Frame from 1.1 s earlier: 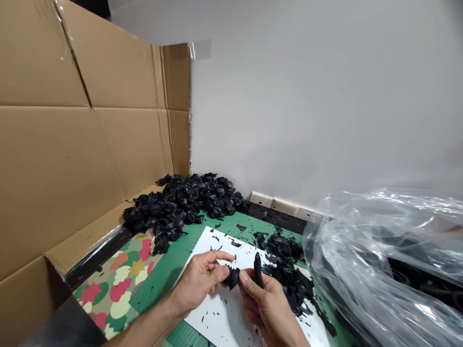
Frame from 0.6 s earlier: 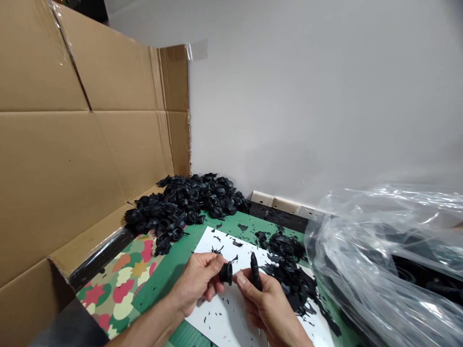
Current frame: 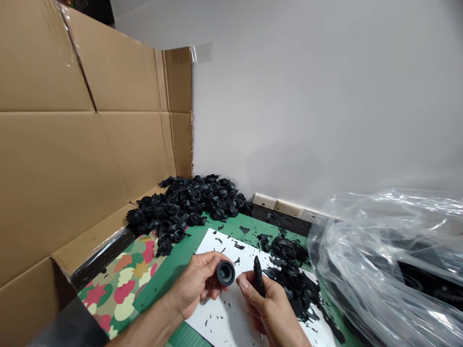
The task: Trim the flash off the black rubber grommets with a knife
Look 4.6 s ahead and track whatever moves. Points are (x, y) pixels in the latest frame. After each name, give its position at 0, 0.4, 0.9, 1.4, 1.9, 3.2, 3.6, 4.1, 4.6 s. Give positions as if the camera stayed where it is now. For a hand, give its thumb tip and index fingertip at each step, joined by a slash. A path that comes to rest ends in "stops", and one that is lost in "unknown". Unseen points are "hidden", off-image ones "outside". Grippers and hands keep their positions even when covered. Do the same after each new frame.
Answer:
black-handled trimming knife: (259, 277) (268, 278) (269, 282) (232, 298) (273, 277) (283, 270) (279, 275) (244, 298) (225, 307)
left hand: (225, 252)/(229, 269) (223, 249)/(228, 266) (222, 249)/(227, 266) (228, 256)/(227, 271) (228, 256)/(234, 272) (226, 256)/(236, 271) (225, 254)/(235, 269) (228, 257)/(232, 270) (231, 266)/(232, 272)
right hand: (238, 272)/(239, 289) (246, 272)/(245, 281) (249, 273)/(244, 280) (239, 292)/(227, 293) (260, 274)/(259, 281) (271, 265)/(267, 272) (261, 269)/(260, 276) (247, 291)/(232, 286) (239, 288)/(233, 294)

